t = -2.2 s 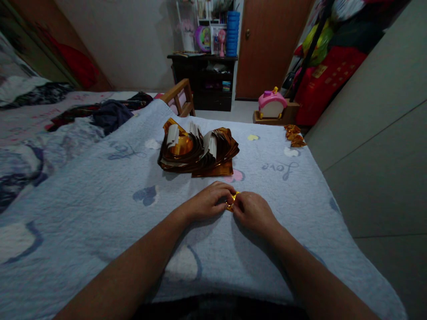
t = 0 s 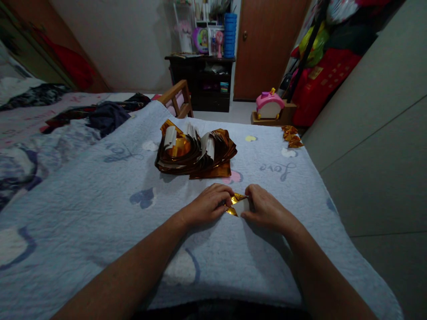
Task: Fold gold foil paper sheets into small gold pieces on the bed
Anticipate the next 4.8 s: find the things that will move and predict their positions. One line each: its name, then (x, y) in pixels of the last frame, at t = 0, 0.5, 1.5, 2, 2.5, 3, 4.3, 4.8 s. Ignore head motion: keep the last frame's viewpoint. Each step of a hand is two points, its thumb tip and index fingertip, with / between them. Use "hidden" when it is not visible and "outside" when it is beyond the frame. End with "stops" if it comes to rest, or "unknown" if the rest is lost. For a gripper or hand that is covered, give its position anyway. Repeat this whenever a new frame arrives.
left hand: (229, 207)/(231, 208) (237, 207)/(242, 197) (239, 208)/(242, 206) (237, 209)/(243, 204) (237, 206)/(243, 199) (237, 207)/(245, 201) (236, 207)/(243, 202) (237, 207)/(246, 198)
right hand: (246, 211)/(245, 200) (248, 201)/(252, 205) (248, 202)/(251, 205) (249, 198)/(245, 197) (248, 195)/(248, 198) stops

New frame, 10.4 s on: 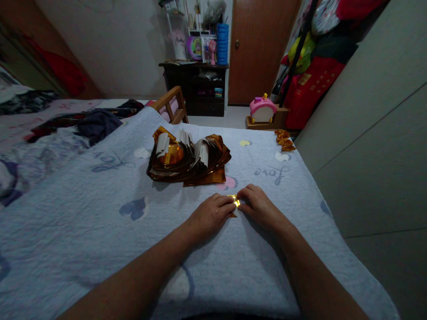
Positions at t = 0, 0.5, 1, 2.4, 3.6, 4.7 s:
left hand: (235, 214)/(242, 208) (235, 215)/(241, 208) (234, 215)/(241, 209) (226, 211)/(230, 211) (229, 220)/(231, 212) (226, 212)/(229, 212)
right hand: (240, 206)/(237, 202) (242, 200)/(239, 203) (240, 202)/(237, 202) (239, 203)/(236, 206) (240, 211)/(236, 210) (242, 213)/(236, 210)

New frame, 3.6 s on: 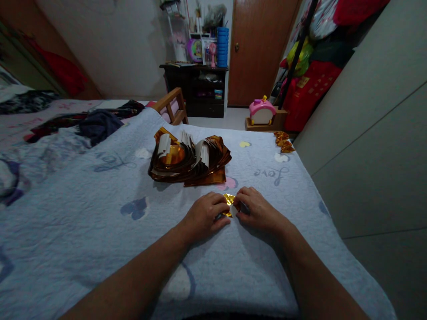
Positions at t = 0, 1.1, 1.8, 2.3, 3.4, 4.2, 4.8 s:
left hand: (229, 220)/(231, 212) (227, 212)/(229, 212) (221, 209)/(225, 210) (221, 202)/(220, 206) (218, 199)/(219, 201) (216, 201)/(218, 201) (214, 201)/(221, 202)
right hand: (240, 211)/(236, 210) (242, 213)/(236, 210) (237, 205)/(233, 209) (235, 199)/(232, 202) (228, 198)/(230, 200) (233, 198)/(233, 191) (242, 194)/(238, 189)

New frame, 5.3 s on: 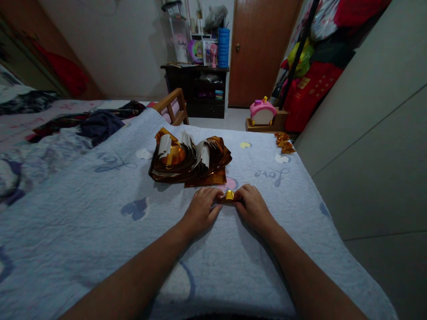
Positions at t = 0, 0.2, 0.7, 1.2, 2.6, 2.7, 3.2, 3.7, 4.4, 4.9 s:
left hand: (219, 205)/(223, 199) (222, 205)/(226, 202) (223, 199)/(222, 202) (224, 199)/(227, 200) (224, 201)/(226, 200) (225, 201)/(227, 200) (225, 199)/(229, 196) (225, 200)/(231, 195) (221, 196)/(226, 197) (226, 202)/(231, 198)

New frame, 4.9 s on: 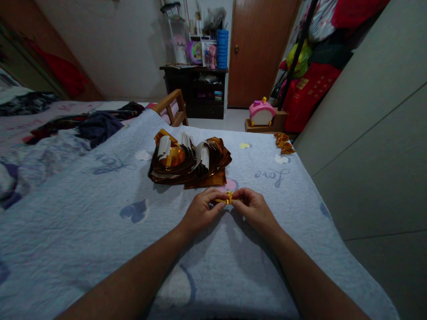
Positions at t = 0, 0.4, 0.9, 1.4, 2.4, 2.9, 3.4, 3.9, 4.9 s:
left hand: (226, 203)/(231, 200) (225, 199)/(230, 196) (226, 203)/(232, 198) (225, 201)/(231, 198) (219, 199)/(227, 198) stops

